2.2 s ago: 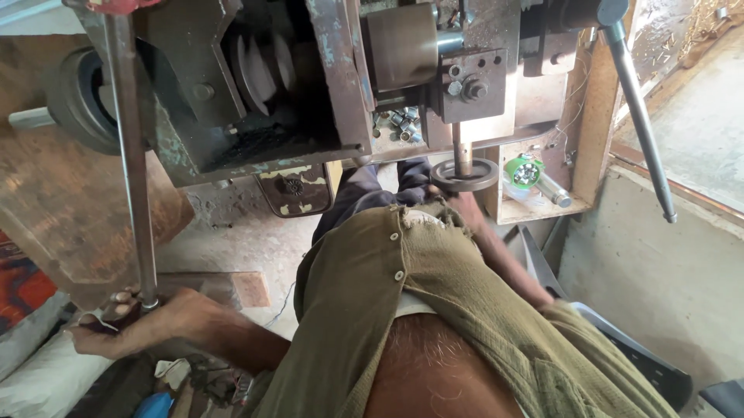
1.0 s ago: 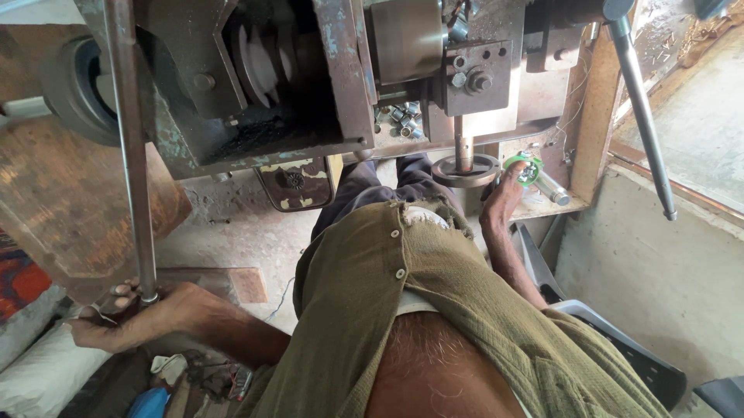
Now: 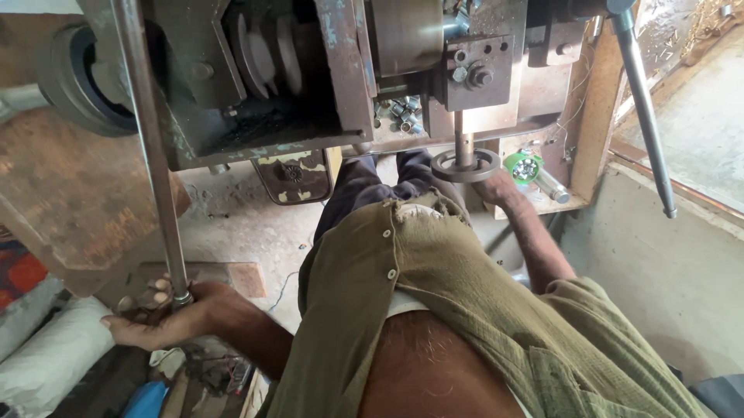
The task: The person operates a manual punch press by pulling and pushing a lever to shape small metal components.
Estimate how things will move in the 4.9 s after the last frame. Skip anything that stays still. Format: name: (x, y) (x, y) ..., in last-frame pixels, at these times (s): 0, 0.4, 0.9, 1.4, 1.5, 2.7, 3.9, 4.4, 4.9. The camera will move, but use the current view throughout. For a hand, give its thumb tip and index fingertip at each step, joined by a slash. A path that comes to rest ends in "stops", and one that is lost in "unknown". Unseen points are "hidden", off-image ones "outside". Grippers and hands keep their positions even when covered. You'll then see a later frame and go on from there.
long steel lever: (155, 153) (143, 149) (135, 147) (136, 149) (135, 149) (149, 155) (137, 148) (138, 146) (141, 152)
left hand: (112, 326)/(109, 297) (89, 324)/(111, 297) (80, 330)/(103, 300) (74, 327)/(105, 303) (75, 327)/(108, 303) (94, 326)/(125, 302) (77, 325)/(115, 307) (76, 322)/(117, 307) (92, 311)/(84, 298)
right hand: (463, 168)/(454, 170) (435, 176)/(428, 167) (451, 178)/(447, 169) (522, 167)/(491, 183) (524, 167)/(494, 180) (459, 176)/(453, 177) (457, 182)/(453, 181) (522, 166)/(492, 181) (504, 162)/(485, 178)

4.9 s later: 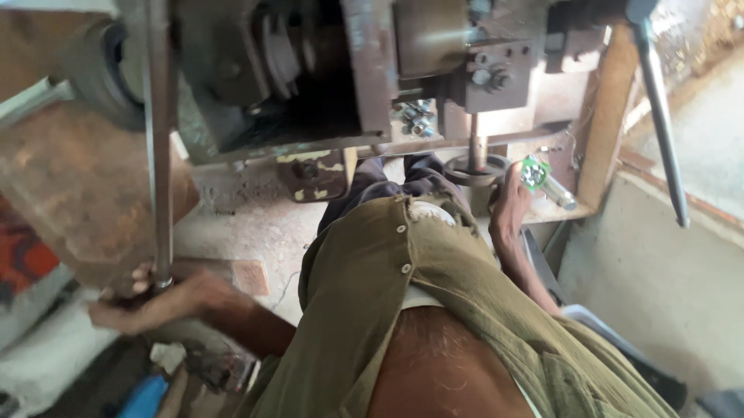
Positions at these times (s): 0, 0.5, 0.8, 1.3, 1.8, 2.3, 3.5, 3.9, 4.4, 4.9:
long steel lever: (159, 145) (181, 174) (199, 176) (203, 167) (151, 143) (148, 142) (152, 149) (169, 150) (145, 148) (144, 144)
left hand: (105, 300)/(96, 288) (97, 308)/(124, 288) (125, 314)/(147, 285) (113, 309)/(135, 280) (88, 315)/(107, 296) (84, 315)/(114, 295) (90, 321)/(127, 305) (114, 318)/(136, 295) (79, 319)/(107, 295) (79, 315)/(113, 295)
right hand: (514, 168)/(494, 185) (492, 191)/(479, 189) (479, 181)/(472, 169) (464, 195)/(460, 188) (471, 180)/(469, 176) (520, 178)/(492, 195) (470, 205)/(455, 196) (469, 181)/(456, 178) (471, 184)/(470, 178) (522, 177)/(493, 188)

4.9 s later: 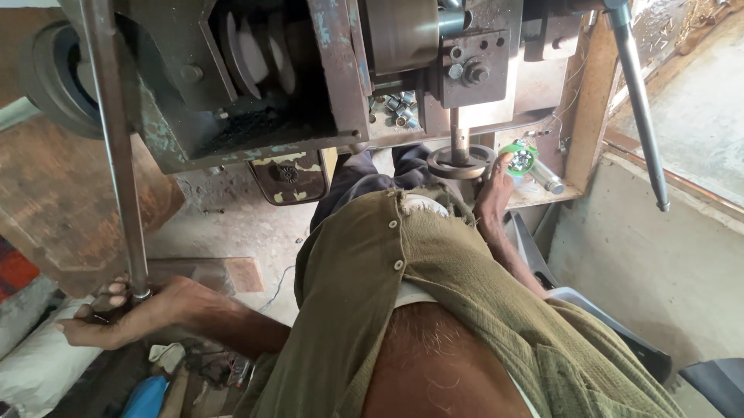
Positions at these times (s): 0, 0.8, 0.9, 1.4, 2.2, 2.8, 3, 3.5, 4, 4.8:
long steel lever: (120, 149) (120, 150) (120, 149) (137, 150) (114, 152) (119, 152) (121, 150) (122, 153) (126, 152) (118, 153)
left hand: (64, 329)/(100, 305) (70, 330)/(97, 304) (70, 329)/(97, 302) (88, 326)/(113, 303) (63, 334)/(77, 306) (64, 328)/(101, 307) (65, 327)/(102, 307) (69, 326)/(109, 311) (66, 325)/(97, 304) (66, 331)/(100, 311)
right hand: (512, 162)/(484, 175) (426, 175)/(425, 172) (443, 173)/(437, 157) (462, 163)/(444, 163) (463, 169)/(452, 183) (519, 156)/(494, 174) (467, 168)/(454, 178) (461, 185)/(454, 187) (450, 181)/(445, 180) (509, 160)/(483, 177)

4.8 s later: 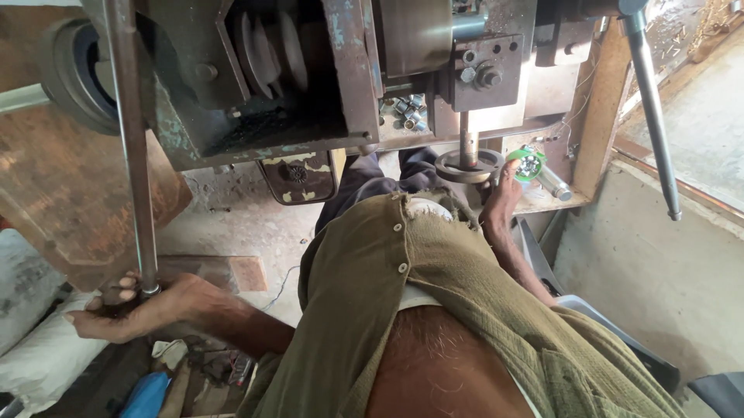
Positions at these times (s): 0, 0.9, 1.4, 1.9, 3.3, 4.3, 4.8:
long steel lever: (135, 149) (157, 134) (148, 149) (136, 145) (117, 142) (136, 139) (134, 142)
left hand: (79, 323)/(112, 304) (93, 300)/(118, 281) (99, 334)/(126, 306) (77, 321)/(119, 307) (75, 330)/(116, 309) (133, 272)/(75, 312) (125, 294)/(91, 310)
right hand: (518, 166)/(492, 182) (490, 178)/(488, 175) (467, 171)/(463, 164) (473, 175)/(471, 163) (433, 171)/(435, 165) (478, 183)/(470, 176) (504, 170)/(479, 185)

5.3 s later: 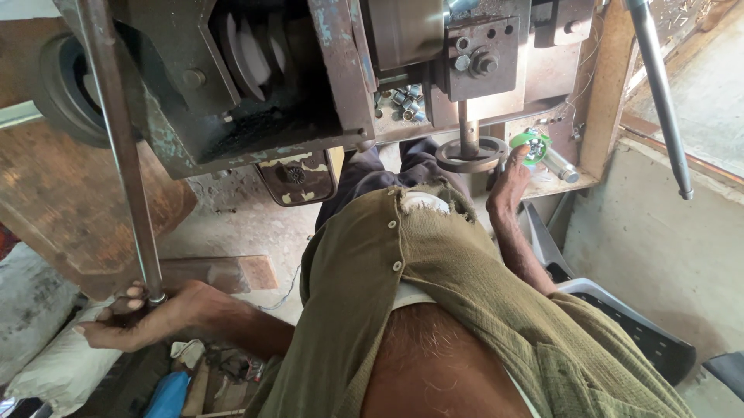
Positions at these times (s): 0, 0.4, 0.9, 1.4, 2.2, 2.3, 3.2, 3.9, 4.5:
left hand: (85, 333)/(114, 311) (88, 334)/(114, 308) (105, 329)/(123, 307) (117, 309)/(91, 318) (86, 329)/(119, 312) (87, 329)/(120, 312) (85, 329)/(124, 314) (99, 331)/(101, 310) (86, 331)/(118, 314)
right hand: (528, 150)/(503, 170) (439, 168)/(436, 177) (460, 165)/(454, 157) (487, 168)/(475, 164) (528, 152)/(503, 171) (528, 151)/(505, 171) (464, 183)/(455, 178) (481, 164)/(479, 154) (517, 154)/(492, 176)

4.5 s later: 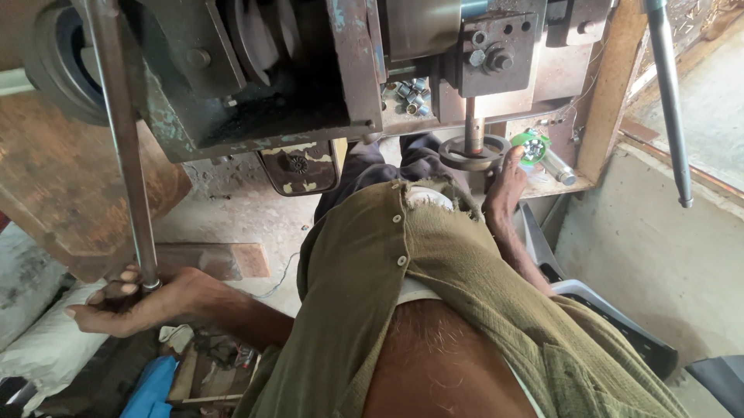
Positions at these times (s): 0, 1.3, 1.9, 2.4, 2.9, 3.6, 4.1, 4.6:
left hand: (77, 316)/(110, 300) (93, 314)/(123, 295) (77, 313)/(90, 304) (76, 316)/(111, 301) (76, 315)/(113, 303) (78, 316)/(118, 303) (97, 302)/(80, 313) (110, 288)/(73, 315)
right hand: (522, 154)/(495, 175) (464, 156)/(453, 155) (470, 160)/(468, 153) (527, 152)/(499, 172) (529, 145)/(502, 165) (462, 176)/(454, 176) (451, 174)/(449, 165) (478, 161)/(466, 170)

